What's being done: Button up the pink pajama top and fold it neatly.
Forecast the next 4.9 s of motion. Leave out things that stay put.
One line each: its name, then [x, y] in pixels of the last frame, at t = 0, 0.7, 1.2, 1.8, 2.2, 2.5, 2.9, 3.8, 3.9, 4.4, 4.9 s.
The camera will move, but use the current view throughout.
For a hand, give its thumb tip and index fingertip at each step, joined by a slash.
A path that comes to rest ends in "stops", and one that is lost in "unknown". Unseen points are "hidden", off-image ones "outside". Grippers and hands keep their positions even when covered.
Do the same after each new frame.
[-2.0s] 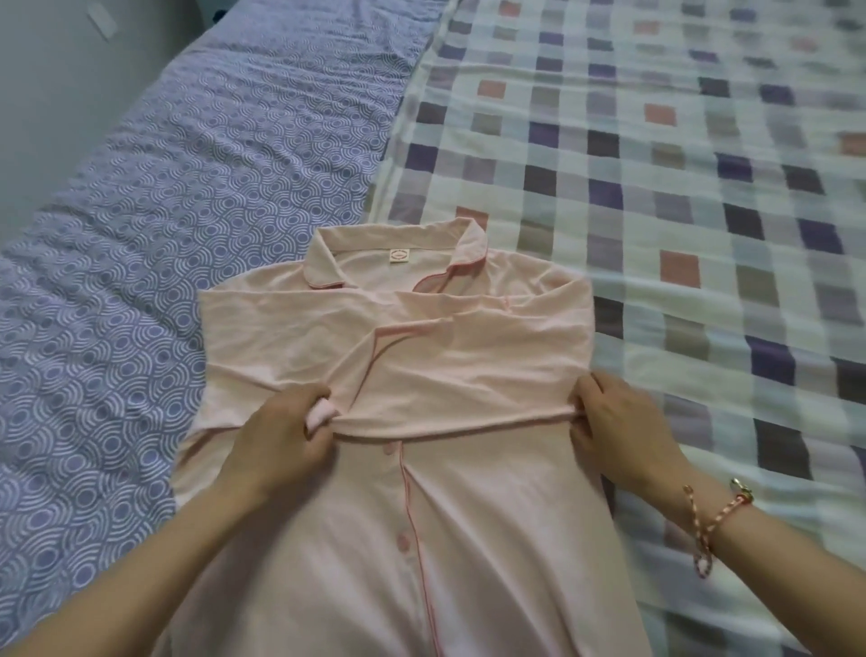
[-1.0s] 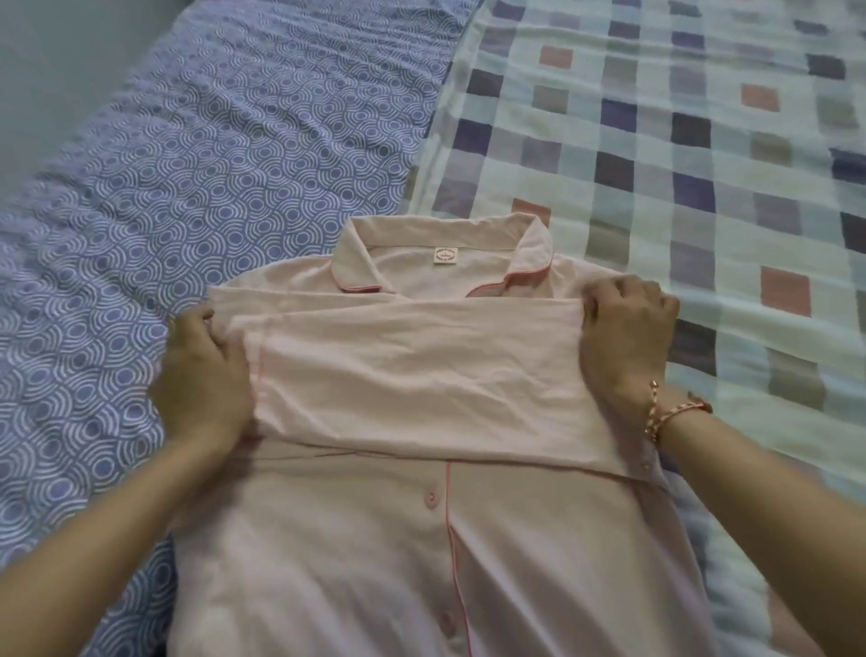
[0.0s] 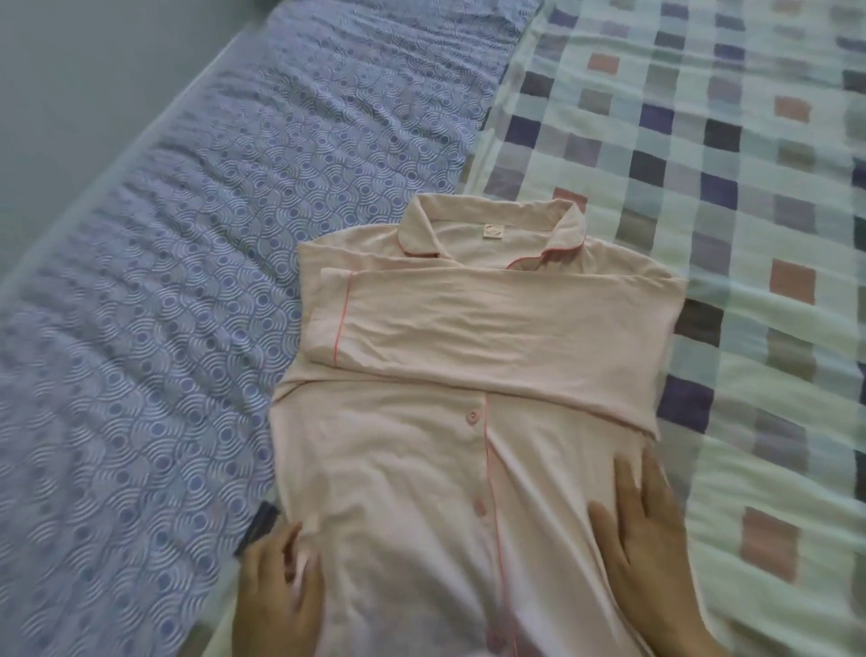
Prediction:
pink pajama top: [476, 454] [467, 505] [476, 535] [481, 595] [474, 572] [471, 570] [466, 564] [460, 552] [460, 563] [469, 549] [475, 557]
left hand: [322, 536]/[306, 525] outside outside outside outside outside outside outside outside outside outside
right hand: [598, 486]/[615, 458] outside outside outside outside outside outside outside outside outside outside

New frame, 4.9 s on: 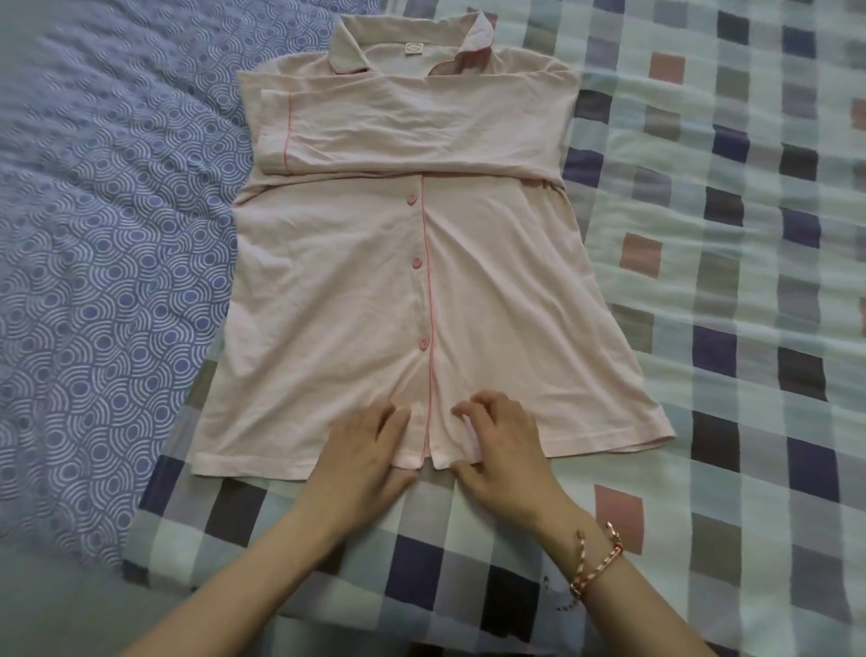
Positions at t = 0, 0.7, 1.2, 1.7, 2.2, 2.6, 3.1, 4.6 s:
pink pajama top: [417, 255] [397, 252] [411, 253] [406, 258] [412, 281] [410, 285] [401, 194] [407, 177]
left hand: [412, 471]/[403, 416] [326, 365]/[353, 349] [273, 453]/[283, 465] [234, 427]/[220, 442] [173, 497]/[201, 490] [265, 447]/[261, 448] [186, 238]/[207, 227] [181, 237]/[189, 248]
right hand: [452, 452]/[450, 399] [404, 421]/[402, 409] [492, 455]/[480, 450] [574, 402]/[591, 404] [590, 428]/[596, 434] [574, 427]/[569, 430] [632, 201]/[628, 205] [607, 189]/[590, 207]

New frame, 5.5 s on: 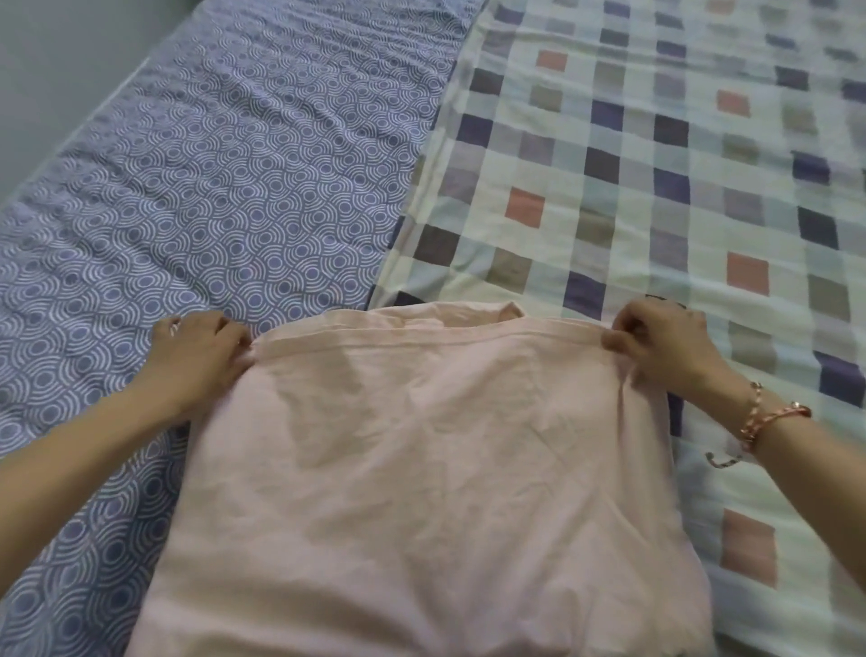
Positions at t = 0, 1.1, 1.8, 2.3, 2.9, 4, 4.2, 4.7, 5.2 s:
pink pajama top: [430, 488] [423, 486] [404, 470] [423, 487] [437, 494] [454, 472] [446, 469] [433, 465] [428, 495]
left hand: [244, 354]/[237, 344] [194, 345]/[188, 336] [507, 541]/[492, 496] [502, 533]/[481, 487] [496, 536]/[486, 476] [224, 600]/[181, 588] [160, 626]/[135, 629] unknown
right hand: [601, 332]/[614, 337] [605, 307]/[614, 313] [677, 598]/[684, 595] [729, 586]/[710, 592] [758, 602]/[755, 610] [705, 606]/[699, 612] [713, 599]/[708, 618] [764, 542]/[742, 576] [689, 514]/[682, 533]

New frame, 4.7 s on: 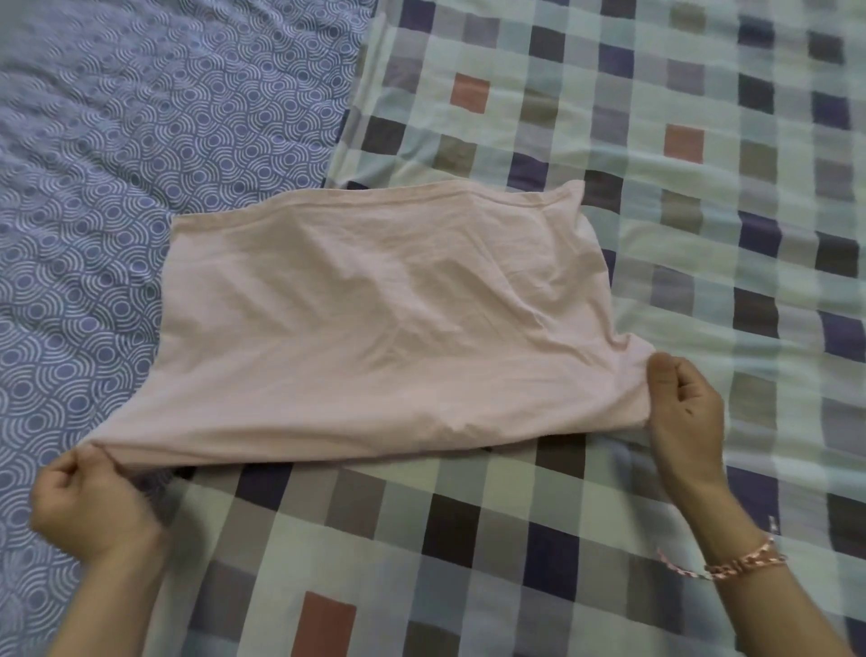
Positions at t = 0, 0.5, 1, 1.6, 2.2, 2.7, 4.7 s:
pink pajama top: [387, 328] [387, 358] [387, 363] [389, 349] [393, 353] [386, 336] [386, 445]
right hand: [660, 353]/[641, 381] [609, 350]/[605, 368] [598, 280]/[597, 313] [594, 204]/[602, 227] [453, 255]/[466, 214] [467, 384]/[476, 322] [350, 561]/[350, 567]

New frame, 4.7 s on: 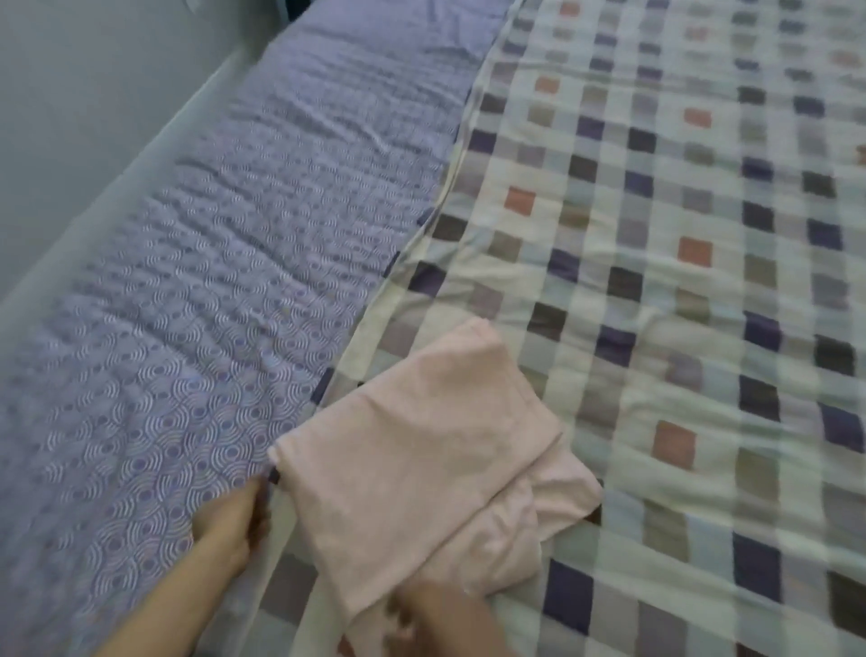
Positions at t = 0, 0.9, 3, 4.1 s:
pink pajama top: [433, 481] [412, 483] [436, 511] [402, 540]
left hand: [262, 476]/[264, 499] [338, 458]/[353, 458] [379, 481]/[349, 443] [315, 540]/[309, 532]
right hand: [404, 568]/[402, 575] [510, 350]/[463, 370] [414, 444]/[418, 398] [468, 438]/[492, 435]

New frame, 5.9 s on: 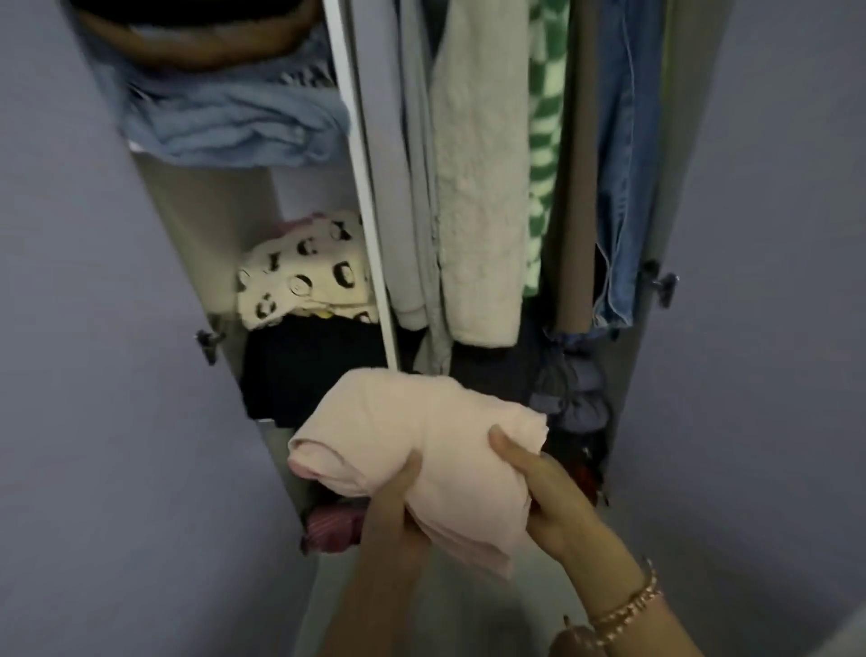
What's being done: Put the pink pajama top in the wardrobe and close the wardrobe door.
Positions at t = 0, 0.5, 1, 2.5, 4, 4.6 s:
pink pajama top: [430, 454] [339, 490] [295, 426] [281, 243] [90, 249] hidden
wardrobe door with black handle: [135, 352] [135, 352] [135, 352] [135, 352] outside outside
right hand: [490, 431]/[476, 425] [407, 443]/[400, 434] [341, 362]/[346, 369] [298, 212]/[306, 192] outside [57, 266]/[49, 246]

